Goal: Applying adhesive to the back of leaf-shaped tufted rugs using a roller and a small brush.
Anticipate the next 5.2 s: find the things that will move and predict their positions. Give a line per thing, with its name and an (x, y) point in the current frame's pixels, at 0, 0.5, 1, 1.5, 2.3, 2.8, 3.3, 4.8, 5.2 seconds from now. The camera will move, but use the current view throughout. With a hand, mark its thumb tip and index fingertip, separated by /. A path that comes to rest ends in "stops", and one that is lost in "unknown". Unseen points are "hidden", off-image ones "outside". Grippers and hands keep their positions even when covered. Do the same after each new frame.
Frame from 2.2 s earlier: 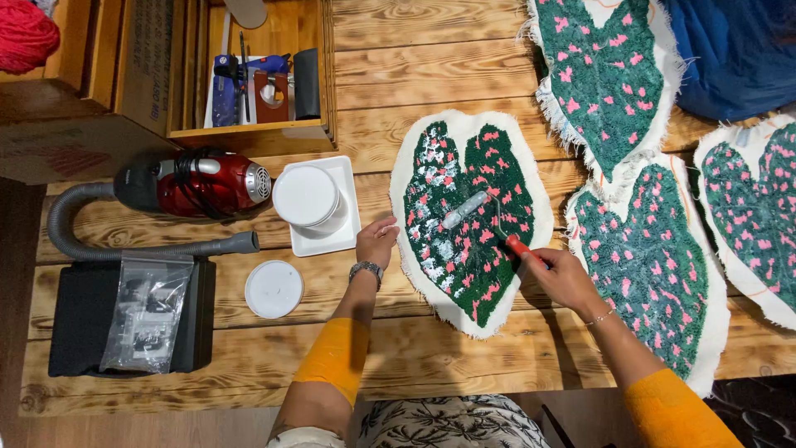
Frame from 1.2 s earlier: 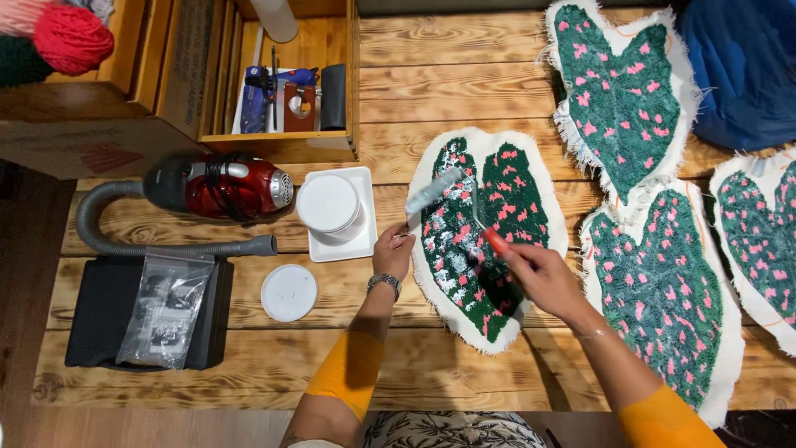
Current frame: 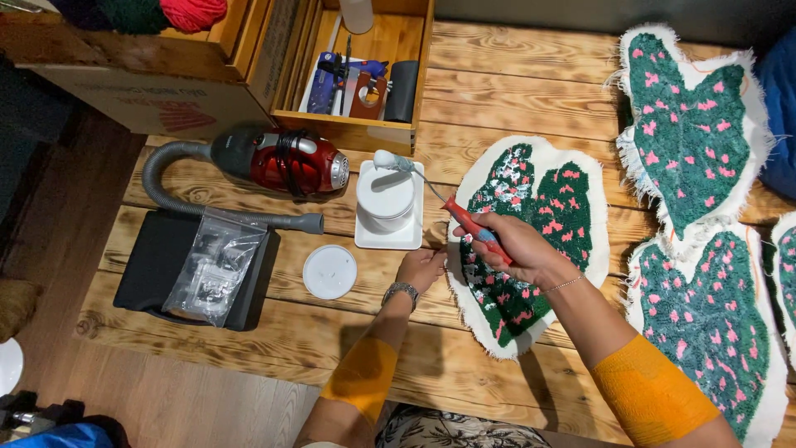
small paint roller with red handle: (448, 203) (491, 215) (573, 291) (535, 303) (549, 323) (551, 309) (566, 321) (603, 301) (583, 278)
left hand: (446, 254)/(443, 261) (455, 285)/(452, 291) (451, 277)/(447, 280) (457, 294)/(452, 302) (455, 306)/(453, 311) (466, 334)/(460, 335) stops
right hand: (477, 214)/(457, 233) (530, 230)/(509, 252) (598, 315)/(599, 334) (561, 326)/(557, 324) (579, 347)/(578, 346) (577, 334)/(574, 335) (597, 346)/(594, 347) (630, 324)/(625, 329) (603, 298)/(597, 306)

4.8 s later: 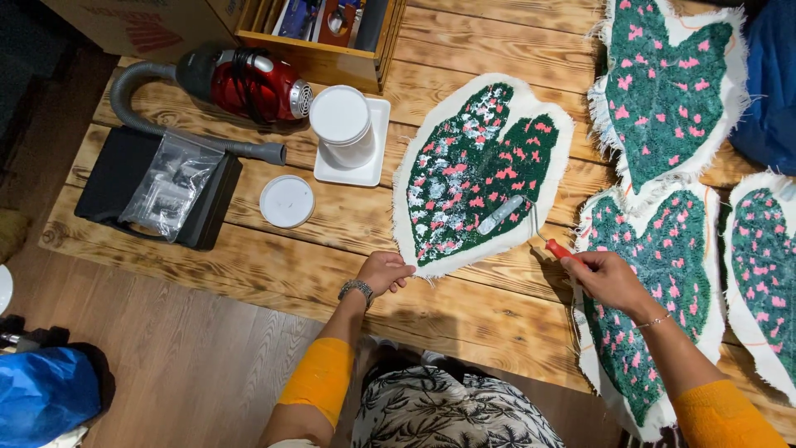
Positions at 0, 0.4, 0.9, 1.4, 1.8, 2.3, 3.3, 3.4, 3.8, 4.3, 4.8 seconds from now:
small paint roller with red handle: (545, 240) (528, 217) (552, 238) (550, 241) (574, 232) (523, 175) (389, 113) (386, 116) (386, 124) (489, 154) (524, 171)
left hand: (414, 269)/(406, 271) (416, 268)/(406, 272) (416, 269)/(406, 273) (415, 269)/(405, 271) (415, 269)/(406, 273) (407, 259)/(401, 258) (372, 184)/(375, 193) (372, 182)/(375, 193) (378, 184)/(375, 189) (386, 191)/(382, 197) (392, 196)/(392, 200)
right hand: (566, 262)/(563, 269) (543, 234)/(540, 245) (574, 258)/(572, 265) (573, 260)/(571, 264) (599, 254)/(597, 259) (543, 197)/(541, 220) (411, 131)/(407, 151) (411, 129)/(401, 148) (418, 135)/(402, 155) (523, 180)/(496, 196) (530, 190)/(526, 208)

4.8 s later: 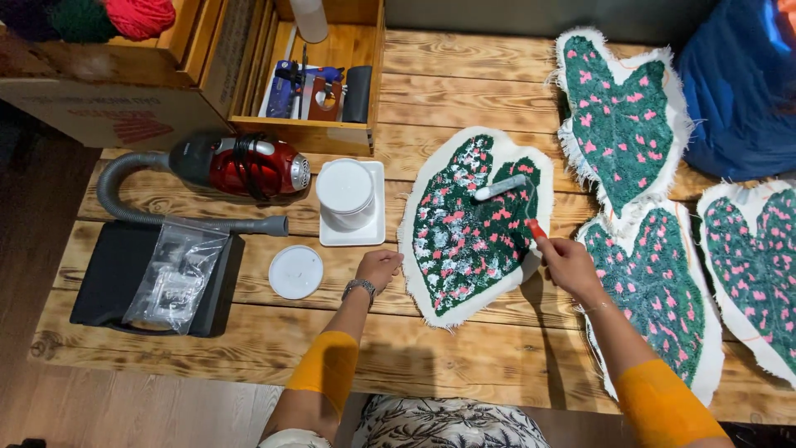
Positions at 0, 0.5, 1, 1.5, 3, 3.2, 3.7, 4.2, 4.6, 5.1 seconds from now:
small paint roller with red handle: (530, 221) (524, 223) (550, 227) (550, 219) (557, 232) (573, 234) (591, 230) (565, 199) (532, 178) (390, 190)
right hand: (540, 239)/(537, 255) (534, 241)/(536, 258) (560, 245)/(561, 265) (560, 238)/(562, 259) (578, 246)/(581, 261) (600, 247)/(598, 260) (619, 240)/(624, 257) (579, 214)/(586, 233) (545, 200)/(548, 221) (411, 213)/(419, 205)

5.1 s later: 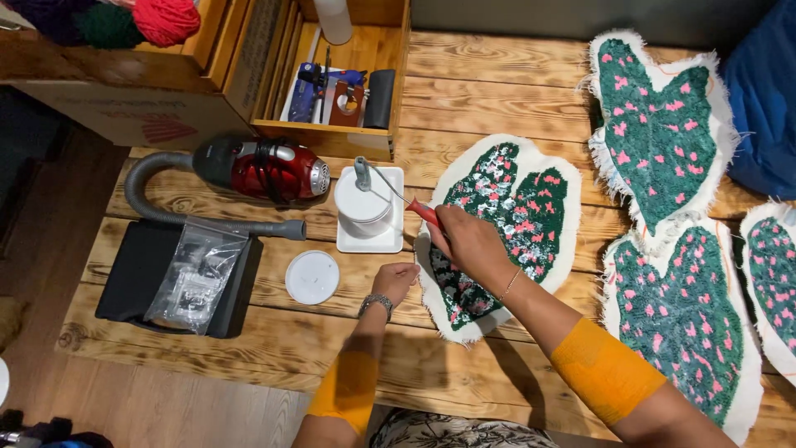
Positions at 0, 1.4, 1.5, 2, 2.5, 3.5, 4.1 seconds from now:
small paint roller with red handle: (409, 204) (413, 214) (415, 216) (543, 232) (580, 219) (599, 223) (608, 225)
right hand: (430, 228)/(439, 221) (447, 222)/(432, 246) (450, 224)/(435, 248) (562, 247)/(542, 268) (586, 237)/(593, 260) (606, 242)/(609, 260) (613, 246)/(618, 264)

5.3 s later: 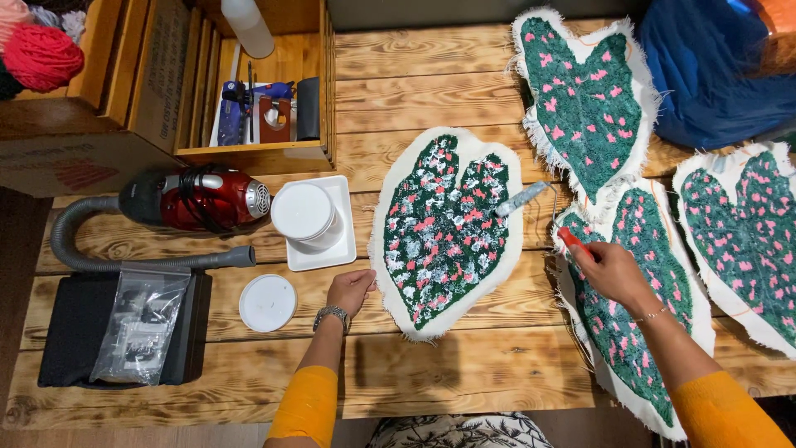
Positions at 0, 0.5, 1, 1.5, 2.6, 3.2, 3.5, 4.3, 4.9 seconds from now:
small paint roller with red handle: (558, 228) (529, 201) (552, 189) (559, 183) (503, 170) (489, 153) (477, 157) (478, 161) (500, 152)
right hand: (572, 250)/(579, 265) (541, 218)/(548, 233) (563, 205)/(568, 220) (568, 203)/(580, 215) (511, 187)/(524, 201) (495, 170)/(505, 184) (483, 171)/(495, 183) (485, 177)/(495, 191) (505, 170)/(516, 188)

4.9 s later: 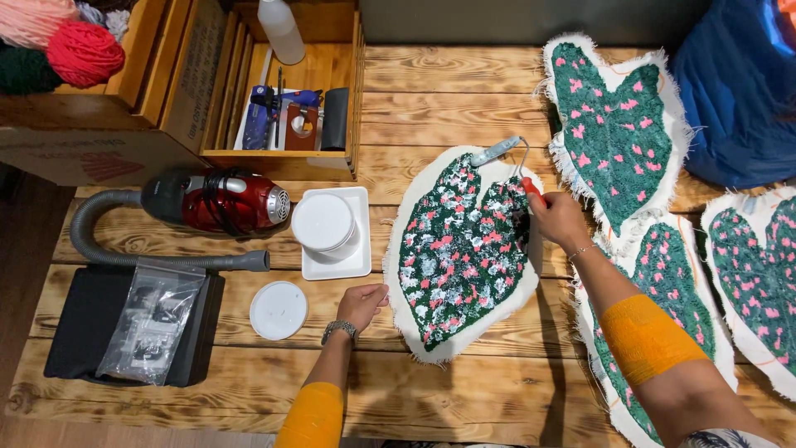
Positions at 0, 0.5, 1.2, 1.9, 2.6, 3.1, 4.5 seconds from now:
small paint roller with red handle: (524, 178) (521, 180) (493, 184) (472, 210) (482, 227) (455, 271) (422, 304)
right hand: (527, 196)/(537, 215) (529, 199)/(541, 214) (501, 202)/(510, 214) (479, 228)/(486, 242) (491, 245)/(501, 260) (473, 285)/(477, 301) (423, 326)/(433, 350)

